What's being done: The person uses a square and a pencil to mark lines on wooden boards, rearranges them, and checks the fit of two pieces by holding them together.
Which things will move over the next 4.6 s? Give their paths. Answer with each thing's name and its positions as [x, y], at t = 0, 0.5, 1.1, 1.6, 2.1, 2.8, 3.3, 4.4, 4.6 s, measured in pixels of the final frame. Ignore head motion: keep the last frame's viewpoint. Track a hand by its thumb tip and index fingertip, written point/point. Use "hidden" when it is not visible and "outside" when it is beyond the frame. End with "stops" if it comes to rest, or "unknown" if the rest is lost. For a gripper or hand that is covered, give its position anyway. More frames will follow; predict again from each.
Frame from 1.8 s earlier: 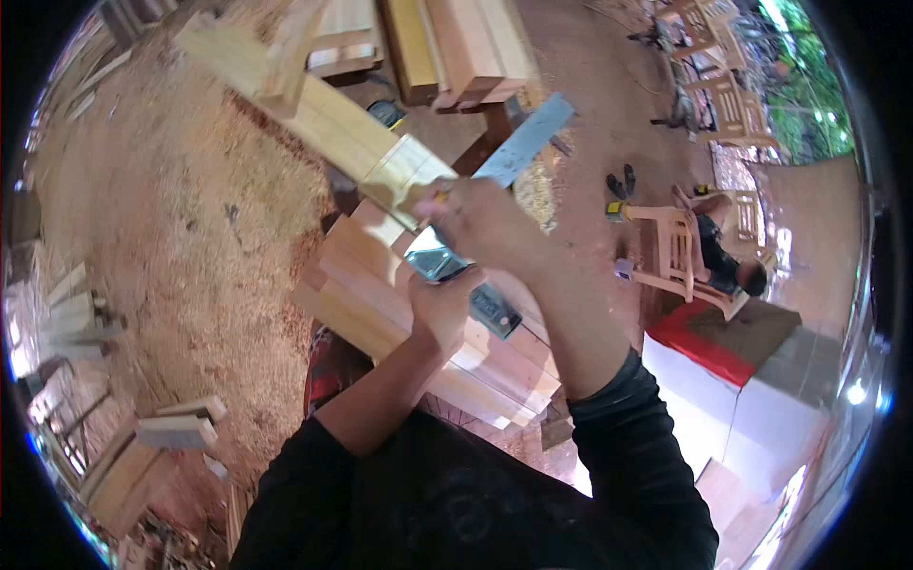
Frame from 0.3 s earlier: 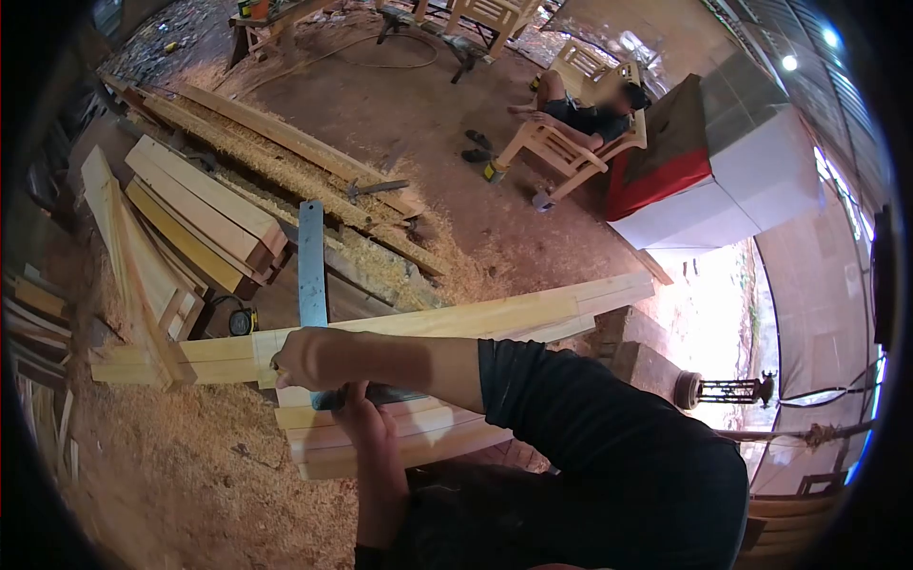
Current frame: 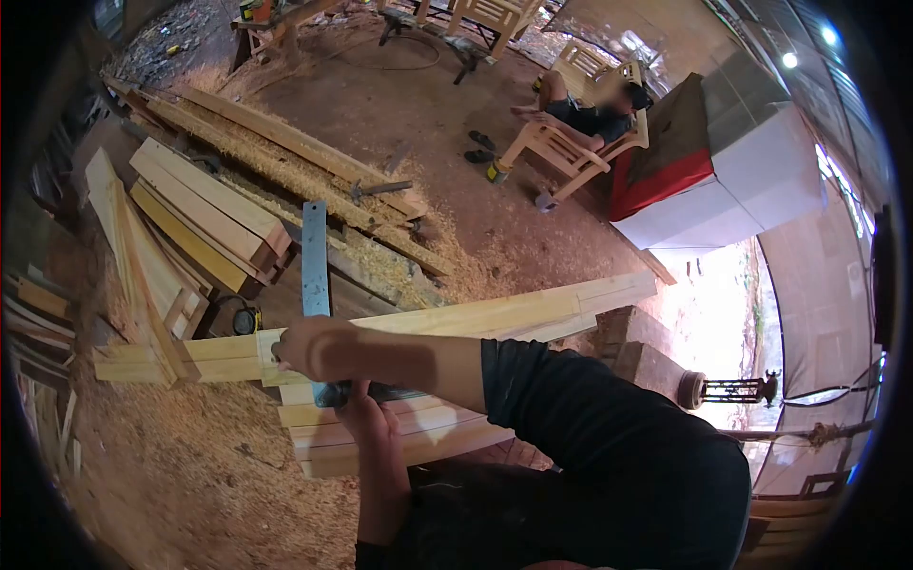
metal try square: [315, 305] [322, 337] [447, 416] [435, 407] [453, 413] stops
yellow pencil: [275, 358] [425, 345] [611, 374] [628, 382] [628, 374] [628, 358] [494, 291] hidden hidden
pale wooden board with pencil marks: [428, 368] [428, 368] [428, 368] [428, 368] [462, 358] [391, 376] [347, 390] [682, 432] [687, 458]
yellowish wooden board: [424, 322] [424, 322] [424, 322] [424, 322] [424, 322] [424, 322] [461, 313] [729, 532] [748, 529]
left hand: [360, 368]/[345, 363] [368, 387]/[358, 380] [425, 461]/[425, 442] [382, 423]/[365, 411] [329, 370]/[305, 354] [384, 393]/[376, 370] [324, 398]/[314, 379] [727, 396]/[711, 417] [739, 419]/[725, 445]
right hand: [286, 369]/[291, 357] [433, 355]/[420, 334] [595, 410]/[607, 370] [601, 370]/[603, 366] [598, 347]/[588, 349] [613, 357]/[618, 334] [491, 343]/[488, 307] [711, 561]/[719, 531] [712, 567]/[731, 533]

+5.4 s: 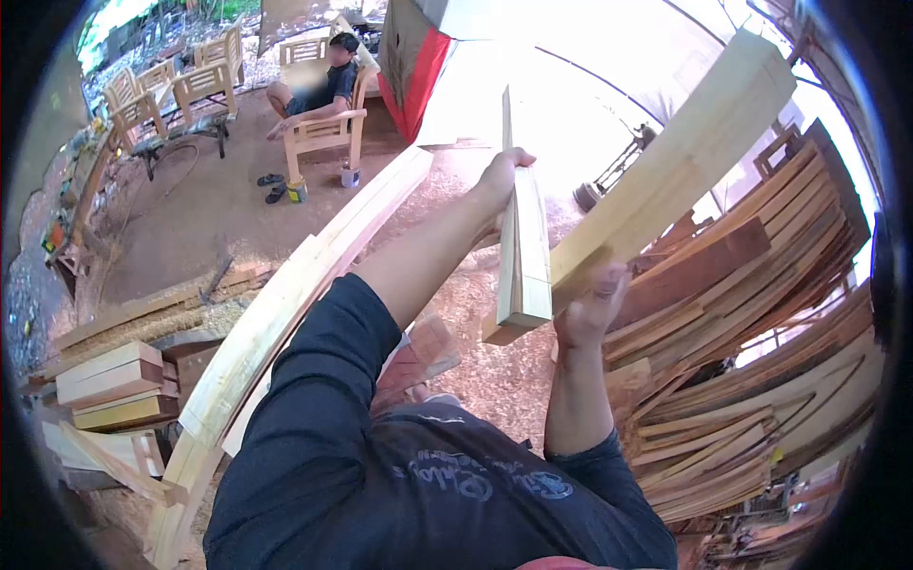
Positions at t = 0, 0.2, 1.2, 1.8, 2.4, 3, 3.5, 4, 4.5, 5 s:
pale wooden board with pencil marks: [522, 214] [527, 215] [520, 209] [505, 204] [547, 216] [573, 234] [568, 235] [545, 231] [411, 230] [261, 318]
yellowish wooden board: [649, 192] [653, 202] [621, 202] [620, 199] [642, 208] [678, 241] [676, 238] [674, 231] [609, 233] [511, 205]
left hand: [528, 158]/[539, 177] [533, 160]/[543, 180] [511, 164]/[517, 175] [497, 160]/[507, 173] [558, 169]/[571, 191] [592, 191]/[600, 207] [587, 195]/[601, 207] [561, 189]/[568, 212] [413, 201]/[421, 211] [247, 306]/[252, 306]
right hand: [618, 266]/[601, 231] [636, 247]/[622, 205] [680, 196]/[625, 182] [666, 190]/[622, 173] [653, 205]/[631, 196] [681, 243]/[666, 231] [676, 242]/[661, 231] [657, 249]/[642, 233] [599, 265]/[575, 236] [476, 241]/[481, 217]

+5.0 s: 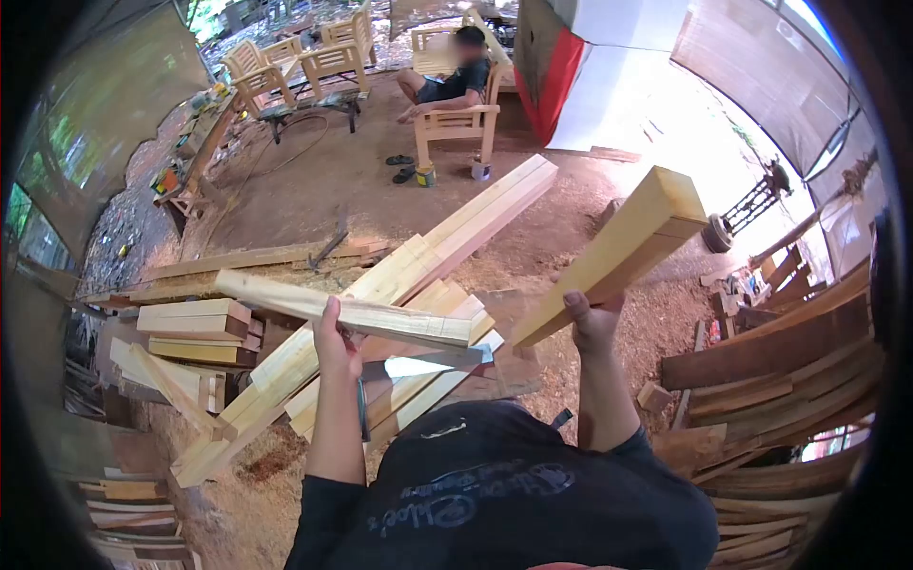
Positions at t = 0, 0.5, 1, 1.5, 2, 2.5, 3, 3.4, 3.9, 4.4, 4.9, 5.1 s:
pale wooden board with pencil marks: [347, 311] [326, 338] [333, 347] [330, 345] [329, 347] [328, 348] [327, 349] [328, 350] [329, 348] [330, 347] [327, 350] [330, 356]
yellowish wooden board: [611, 261] [542, 236] [590, 264] [591, 260] [593, 261] [593, 259] [588, 250] [591, 246] [593, 247] [596, 248] [576, 260] [578, 255]
left hand: [333, 300]/[339, 299] [310, 331]/[318, 327] [315, 338]/[325, 336] [308, 336]/[324, 338] [307, 338]/[335, 355] [311, 342]/[339, 354] [312, 342]/[339, 351] [312, 343]/[339, 351] [313, 342]/[340, 350] [313, 342]/[340, 351] [356, 330]/[362, 337] [343, 345]/[353, 344]
right hand: [564, 294]/[580, 264] [501, 287]/[519, 245] [532, 298]/[552, 261] [539, 290]/[558, 260] [542, 288]/[559, 263] [547, 284]/[564, 257] [555, 282]/[561, 258] [552, 278]/[562, 254] [555, 276]/[561, 256] [555, 279]/[567, 256] [545, 277]/[562, 261] [571, 250]/[572, 236]

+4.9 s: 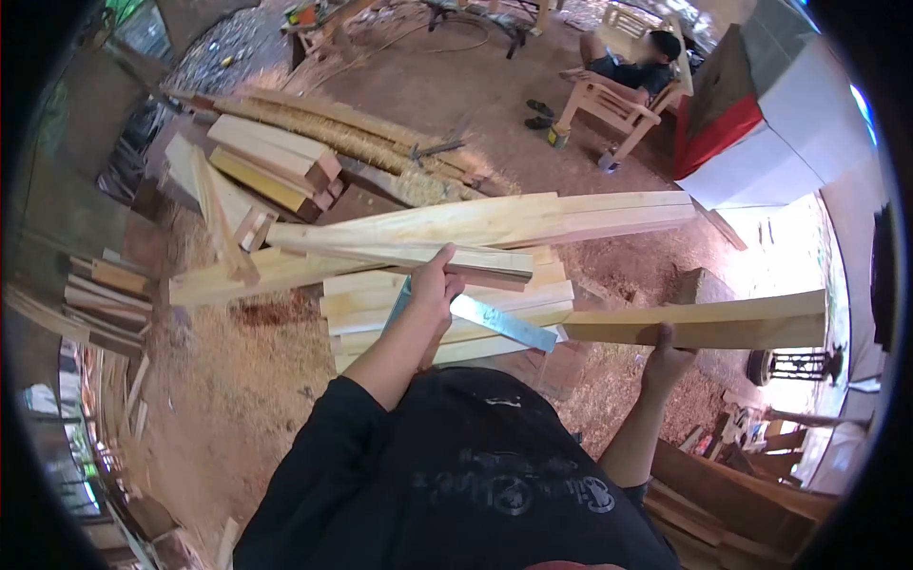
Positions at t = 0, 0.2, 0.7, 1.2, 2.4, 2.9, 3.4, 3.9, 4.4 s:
pale wooden board with pencil marks: [407, 252] [417, 265] [471, 244] [478, 223] [477, 229] [477, 230] [472, 206] [466, 209] [455, 215]
yellowish wooden board: [692, 323] [700, 323] [682, 345] [673, 358] [671, 340] [670, 342] [655, 338] [653, 337] [694, 345]
left hand: [449, 249]/[449, 259] [440, 264]/[447, 266] [475, 239]/[500, 241] [481, 234]/[506, 236] [481, 224]/[504, 220] [483, 222]/[505, 219] [483, 236]/[490, 217] [477, 235]/[489, 221] [467, 251]/[473, 237]
right hand: [662, 321]/[677, 314] [702, 317]/[703, 301] [743, 318]/[737, 309] [735, 336]/[723, 327] [752, 328]/[738, 314] [748, 328]/[739, 315] [714, 329]/[706, 312] [710, 329]/[702, 317] [722, 343]/[731, 329]

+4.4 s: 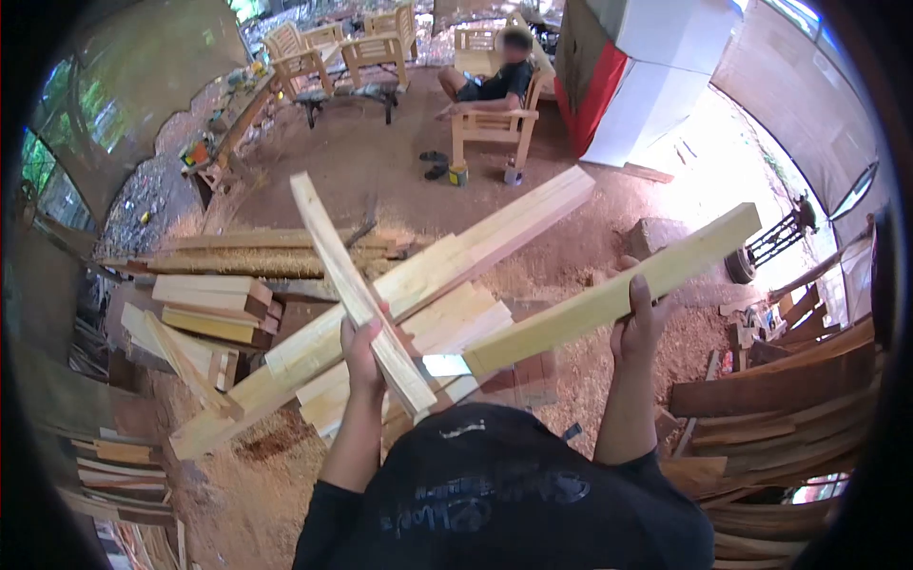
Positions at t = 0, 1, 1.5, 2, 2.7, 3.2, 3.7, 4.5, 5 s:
pale wooden board with pencil marks: [357, 296] [367, 327] stops
yellowish wooden board: [616, 296] [607, 281] [601, 281] [600, 278] [604, 277] [603, 280] [602, 280] [603, 288] [606, 287]
left hand: [376, 321]/[380, 307] [393, 342]/[404, 344] [390, 341]/[411, 349] [376, 343]/[395, 345] [364, 342]/[388, 349] [367, 338]/[387, 347] [364, 341]/[386, 349] [360, 328]/[375, 337] [382, 330]/[391, 336]
right hand: [639, 281]/[648, 262] [550, 299]/[568, 264] [540, 301]/[557, 268] [538, 300]/[558, 267] [546, 299]/[566, 267] [547, 299]/[567, 265] [544, 301]/[564, 266] [556, 303]/[575, 269] [558, 300]/[574, 268]

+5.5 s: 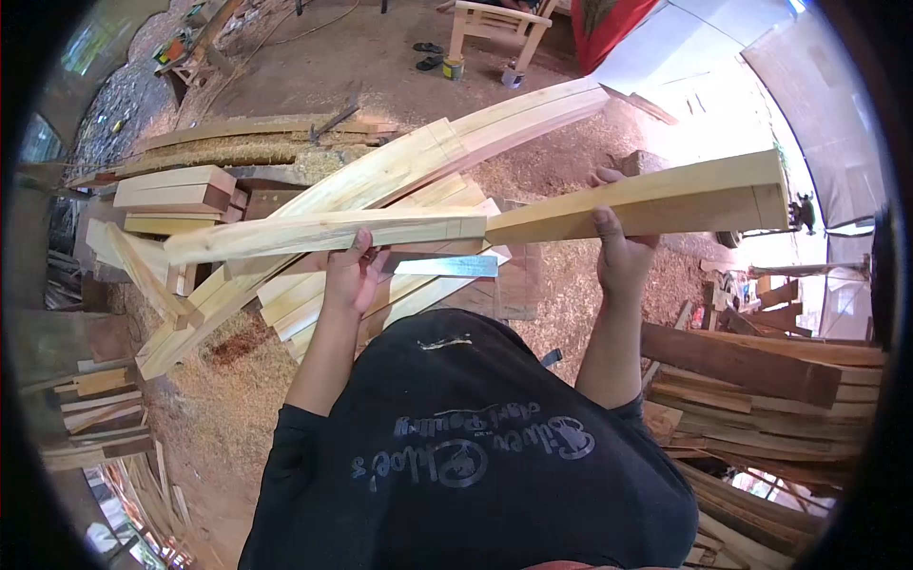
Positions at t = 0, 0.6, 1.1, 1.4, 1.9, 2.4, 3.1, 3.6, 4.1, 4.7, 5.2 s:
yellow pencil: hidden hidden hidden [501, 131] [335, 169] [417, 223] [459, 268] [488, 300] [483, 315] [477, 333] hidden
pale wooden board with pencil marks: [331, 231] [312, 241] [300, 262] [237, 316] [224, 426] [135, 314] [132, 288] [145, 284] [147, 267] stops
yellowish wooden board: [635, 204] [635, 206] [615, 165] [431, 120] [343, 195] [356, 195] stops
light tan wooden board: [148, 279] [148, 279] [148, 279] [148, 279] [148, 279] [148, 279] [148, 279] [151, 278] [148, 257] [141, 249] [149, 252]
left hand: [363, 229]/[366, 219] [332, 222]/[340, 222] [336, 249]/[331, 244] [281, 300]/[265, 296] [242, 418]/[234, 418] [135, 306]/[128, 298] [129, 278]/[133, 275] [142, 270]/[133, 268] [147, 250]/[131, 261] [148, 246]/[126, 258] [126, 236]/[122, 256]
right hand: [595, 206]/[620, 175] [602, 202]/[622, 176] [539, 198]/[570, 173] [493, 189]/[483, 140] [353, 208]/[334, 185] [404, 263]/[405, 233] [468, 325]/[478, 303] [462, 326]/[474, 305] [445, 320]/[457, 299] [452, 358]/[466, 336] [488, 378]/[500, 363]

